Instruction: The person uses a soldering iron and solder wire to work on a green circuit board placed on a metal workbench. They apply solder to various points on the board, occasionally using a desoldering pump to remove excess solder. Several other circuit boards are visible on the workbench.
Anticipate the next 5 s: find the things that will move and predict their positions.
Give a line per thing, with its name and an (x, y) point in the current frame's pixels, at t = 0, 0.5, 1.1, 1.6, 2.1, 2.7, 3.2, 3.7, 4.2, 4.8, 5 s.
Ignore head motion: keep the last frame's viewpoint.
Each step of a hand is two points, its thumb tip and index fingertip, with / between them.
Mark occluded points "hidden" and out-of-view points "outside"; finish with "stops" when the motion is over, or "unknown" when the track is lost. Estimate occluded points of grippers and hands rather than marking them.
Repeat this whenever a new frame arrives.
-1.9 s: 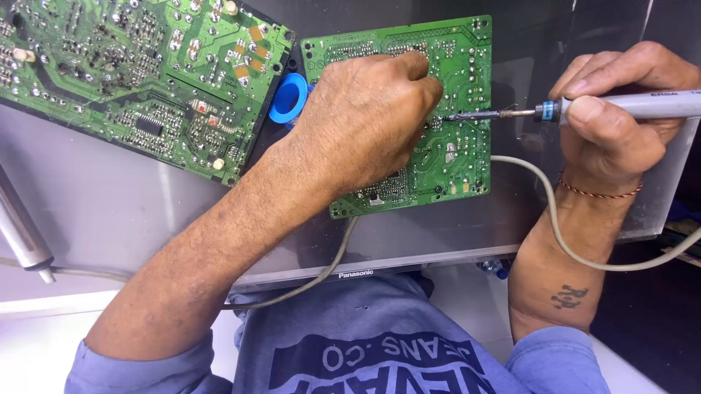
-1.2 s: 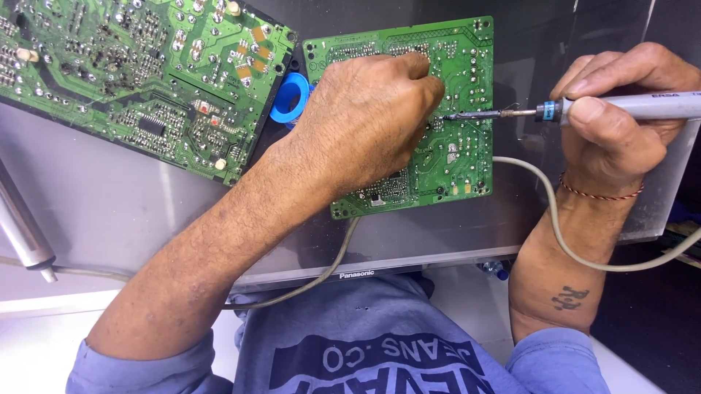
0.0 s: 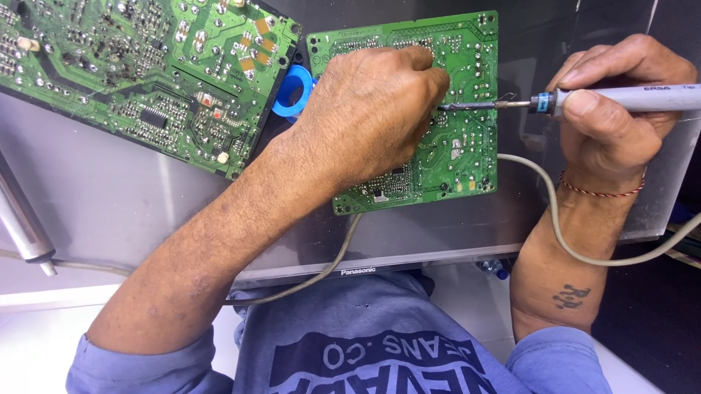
grey-handled soldering iron: (608, 100) (611, 98) (604, 100) (601, 98) (600, 98) (611, 99) (591, 111) (601, 112) (604, 118) (635, 202) (616, 225)
blue spool of solder wire: (294, 92) (294, 92) (291, 82) hidden hidden hidden hidden hidden hidden (281, 110) (298, 120)
left hand: (409, 103)/(411, 105) (411, 104)/(411, 106) (414, 79)/(432, 76) (415, 51)/(408, 75) (421, 45)/(401, 56) (376, 81)/(371, 86) (370, 92)/(352, 100) (371, 102)/(359, 112) (383, 116)/(368, 123) (405, 126)/(394, 127) (428, 135)/(406, 139)
right hand: (572, 100)/(575, 79) (572, 98)/(575, 80) (568, 99)/(572, 80) (569, 98)/(575, 78) (564, 99)/(571, 80) (578, 96)/(578, 76) (580, 102)/(579, 84) (591, 99)/(587, 84) (608, 106)/(604, 93) (622, 189)/(629, 183) (605, 211)/(612, 205)

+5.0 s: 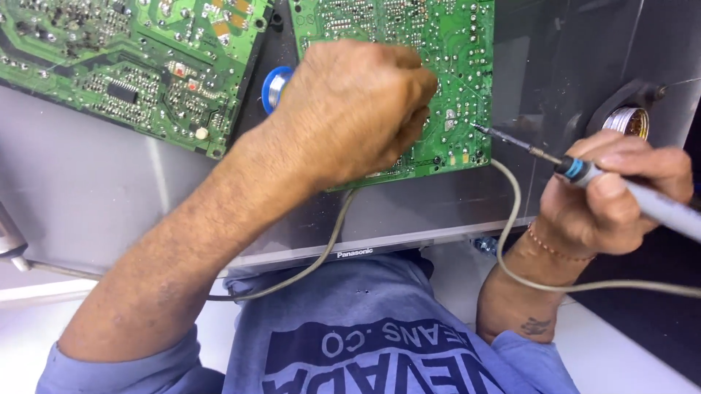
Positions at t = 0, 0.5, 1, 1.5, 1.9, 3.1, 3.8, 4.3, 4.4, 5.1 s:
grey-handled soldering iron: (616, 188) (576, 207) (568, 203) (562, 205) (562, 204) stops
blue spool of solder wire: (279, 90) (291, 104) (291, 107) (293, 109) (295, 109) (296, 112) (298, 112) stops
left hand: (418, 101)/(395, 107) (424, 110)/(408, 120) (423, 116)/(411, 119) (422, 113)/(410, 121) (421, 114)/(411, 124) (417, 120)/(414, 126) (425, 122)/(417, 130) stops
right hand: (604, 174)/(612, 168) (563, 192)/(574, 187) (549, 188)/(562, 179) (546, 190)/(558, 184) stops

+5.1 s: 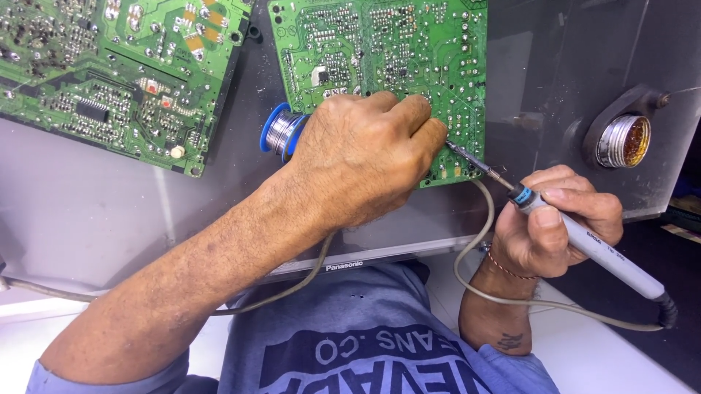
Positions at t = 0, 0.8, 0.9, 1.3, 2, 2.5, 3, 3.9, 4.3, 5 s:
grey-handled soldering iron: (560, 221) (557, 220) (557, 220) (557, 220) (558, 223) (574, 224) (602, 220) (583, 266) (560, 256) (539, 254)
blue spool of solder wire: (283, 130) (282, 131) (282, 131) (280, 131) (279, 132) (268, 137) (272, 138) (281, 141) stops
left hand: (419, 136)/(411, 149) (420, 138)/(411, 151) (418, 139)/(411, 149) (414, 142)/(410, 151) (413, 152)/(411, 153) (407, 132)/(397, 144) (390, 138)/(400, 125) (297, 312)/(299, 299) (267, 317)/(270, 303) (236, 265)/(226, 232)
right hand: (544, 209)/(555, 202) (542, 205)/(551, 201) (542, 207)/(553, 200) (542, 207)/(551, 199) (543, 211)/(553, 204) (564, 214)/(570, 205) (589, 198)/(591, 194) (578, 249)/(579, 244) (555, 244)/(552, 237) (526, 238)/(526, 235)

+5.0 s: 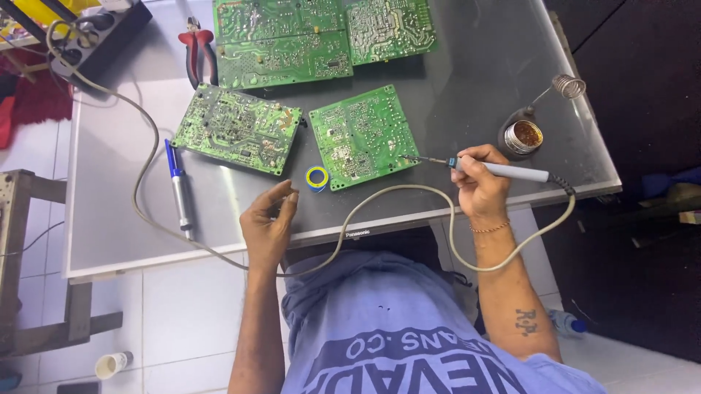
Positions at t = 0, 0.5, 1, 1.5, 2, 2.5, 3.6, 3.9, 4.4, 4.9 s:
grey-handled soldering iron: (482, 167) (480, 166) (485, 167) (552, 182) (614, 140) (506, 160) (453, 163) stops
left hand: (294, 195)/(290, 183) (285, 205)/(285, 185) (284, 204)/(288, 189) (284, 208)/(290, 193) (286, 205)/(292, 192) (285, 204)/(289, 192) (289, 205)/(293, 192) (290, 209)/(294, 193) stops
right hand: (463, 159)/(463, 158) (464, 158)/(463, 157) (479, 155)/(465, 157) (554, 166)/(554, 168) (608, 116)/(613, 131) (519, 172)/(514, 141) (441, 165)/(443, 148) stops

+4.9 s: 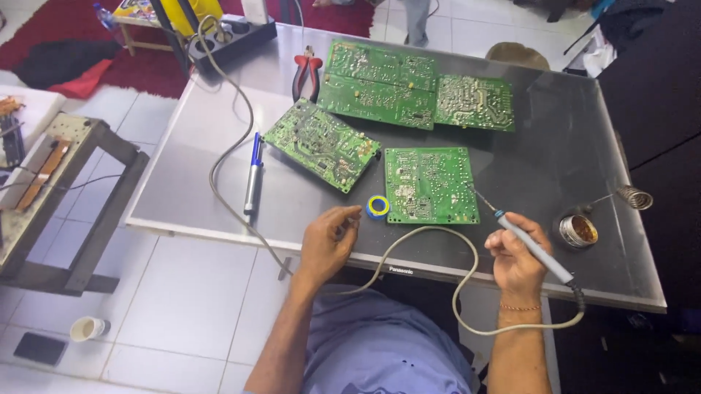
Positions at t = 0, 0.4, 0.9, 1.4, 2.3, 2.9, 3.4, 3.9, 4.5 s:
blue spool of solder wire: (378, 207) (378, 207) (377, 209) (202, 154) (192, 158) stops
blue and silver desoldering pump: (254, 174) (254, 174) (254, 174) (254, 174) (254, 174) (246, 145) (324, 136) (339, 135) (382, 132)
left hand: (355, 224)/(362, 211) (379, 227)/(382, 185) (382, 221)/(382, 197) (215, 155)/(199, 144) (269, 172)/(243, 173) (262, 149)/(248, 139) (310, 103)/(329, 145) (329, 97)/(351, 106) (386, 133)/(408, 134)

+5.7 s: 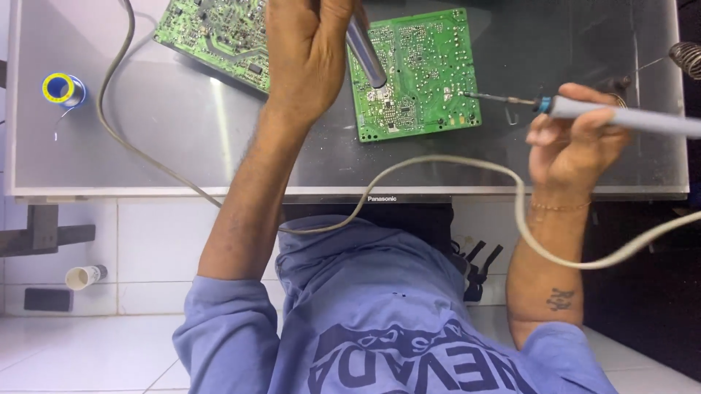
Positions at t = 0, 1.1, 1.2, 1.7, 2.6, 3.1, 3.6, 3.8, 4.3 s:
grey-handled soldering iron: (592, 112) (552, 130) (553, 125) (550, 90) (566, 134) (570, 149) (579, 131) (604, 94) (551, 8)
blue and silver desoldering pump: (357, 33) (364, 68) (368, 68) (348, 85) (258, 126) (188, 190) (229, 128) (281, 73) (368, 27)
left hand: outside/(370, 22) (376, 34)/(369, 34) (378, 34)/(376, 40) (370, 116)/(341, 98) (298, 103)/(278, 117) (172, 155)/(184, 161) (248, 116)/(218, 99) (309, 70)/(284, 52) outside
right hand: (593, 111)/(566, 90) (537, 117)/(537, 121) (542, 108)/(535, 114) (527, 81)/(532, 62) (548, 119)/(563, 97) (606, 147)/(556, 118) (560, 122)/(567, 108) (593, 86)/(584, 79) outside/(540, 9)

